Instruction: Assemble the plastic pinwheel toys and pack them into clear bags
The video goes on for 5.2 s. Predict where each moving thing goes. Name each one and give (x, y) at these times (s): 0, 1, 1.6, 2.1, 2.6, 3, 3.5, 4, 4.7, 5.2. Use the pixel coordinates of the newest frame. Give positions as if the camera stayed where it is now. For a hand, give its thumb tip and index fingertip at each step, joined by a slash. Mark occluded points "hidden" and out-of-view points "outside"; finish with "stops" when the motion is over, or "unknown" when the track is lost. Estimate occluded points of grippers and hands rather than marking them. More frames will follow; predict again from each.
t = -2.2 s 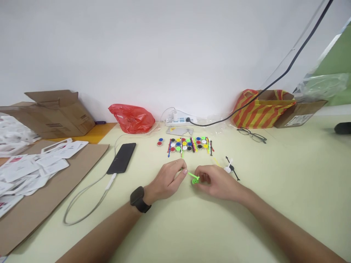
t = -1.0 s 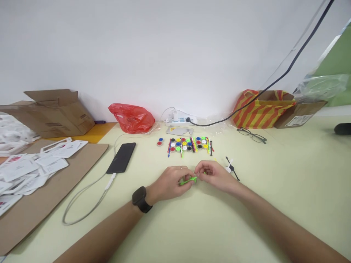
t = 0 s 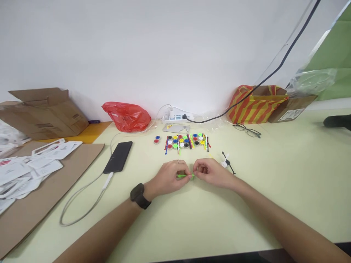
green plastic rotor stick: (185, 176) (190, 176) (190, 176) (190, 176) (190, 176) (190, 176) (190, 176) (190, 176) (190, 176) (202, 174)
green plastic disc: (191, 178) (190, 177) (190, 177) (190, 177) (190, 177) (190, 177) (190, 177) (190, 177) (190, 177) (202, 175)
red plastic rotor stick: (166, 142) (166, 142) (166, 142) (161, 148) (160, 149) (160, 139) (154, 140) (153, 142) (150, 144) (149, 142)
left hand: (190, 178)/(189, 180) (155, 143)/(158, 140) (167, 153)/(168, 140) (159, 148)/(166, 143) (161, 151)/(164, 149) (158, 144)/(162, 142) (154, 145)/(157, 138) (153, 143)/(153, 138) (153, 142)/(151, 145) (149, 143)/(152, 141)
right hand: (196, 175)/(195, 176) (203, 148)/(203, 164) (201, 149)/(202, 166) (198, 152)/(200, 169) (199, 152)/(201, 168) (199, 151)/(201, 167) (200, 151)/(201, 167) (200, 151)/(201, 167) (194, 166)/(193, 171) (200, 178)/(205, 180)

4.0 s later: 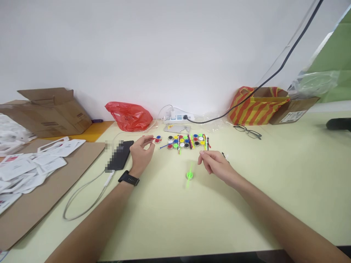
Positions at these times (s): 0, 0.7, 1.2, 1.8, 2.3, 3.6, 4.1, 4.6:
green plastic rotor stick: (190, 175) (190, 175) (202, 173) (213, 169) (222, 166) stops
green plastic disc: (190, 176) (190, 176) (202, 174) hidden hidden hidden hidden hidden
left hand: (154, 142)/(154, 137) (154, 141)/(153, 144) (151, 142)/(153, 140) (151, 143)/(154, 141) (151, 145)/(154, 144) stops
right hand: (200, 150)/(201, 166) (193, 165)/(193, 170) (199, 177)/(204, 179) (205, 176)/(203, 178) (200, 177)/(200, 179) (196, 178)/(200, 180) stops

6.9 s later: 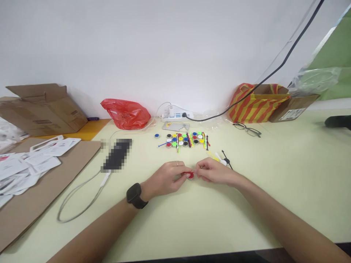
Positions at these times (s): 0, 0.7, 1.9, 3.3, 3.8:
red plastic disc: (191, 176) (193, 176) (190, 169) stops
left hand: (188, 176)/(196, 176) (191, 177)/(195, 176) (188, 171)/(190, 172) (164, 148)/(162, 142) (160, 145)/(161, 146)
right hand: (198, 174)/(203, 179) (197, 173)/(202, 179) (193, 168)/(198, 173) (209, 142)/(206, 154) (206, 145)/(202, 156)

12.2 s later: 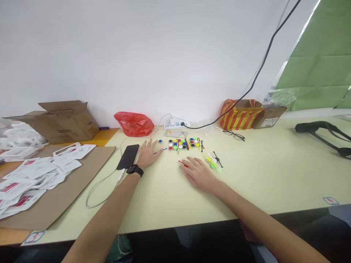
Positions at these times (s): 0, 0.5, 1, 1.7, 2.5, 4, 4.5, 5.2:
red plastic rotor stick: (184, 164) (200, 159) (204, 155) stops
red plastic disc: (186, 166) (202, 160) (204, 156) stops
blue plastic rotor stick: (160, 151) (158, 147) (158, 150) (179, 169) (184, 169) (182, 165) stops
blue plastic disc: (160, 142) (160, 142) hidden hidden (185, 165) stops
left hand: (162, 149)/(157, 141) (161, 149)/(157, 138) (160, 149)/(161, 150) (183, 161)/(183, 161) (183, 170)/(184, 165) (186, 167)/(188, 167) (185, 167)/(187, 168) (185, 167)/(185, 169)
right hand: (187, 174)/(180, 169) (203, 169)/(196, 164) (184, 174)/(177, 167) (191, 159)/(188, 160) (187, 166)/(183, 164) (186, 166)/(189, 166) (187, 166)/(189, 167) (189, 165)/(189, 166)

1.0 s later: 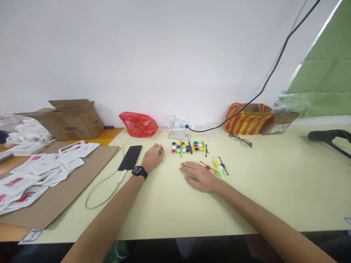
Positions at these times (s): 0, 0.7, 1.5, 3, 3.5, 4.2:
blue plastic rotor stick: (161, 152) (181, 173) (188, 174) (185, 170) stops
left hand: (163, 151)/(164, 152) (186, 165)/(187, 166) (186, 174)/(187, 170) (189, 171)/(191, 172) (189, 172)/(191, 173) (188, 172)/(189, 174)
right hand: (187, 179)/(180, 171) (195, 164)/(192, 165) (190, 171)/(187, 168) (190, 171)/(193, 171) (191, 171)/(192, 171) (193, 170)/(192, 171)

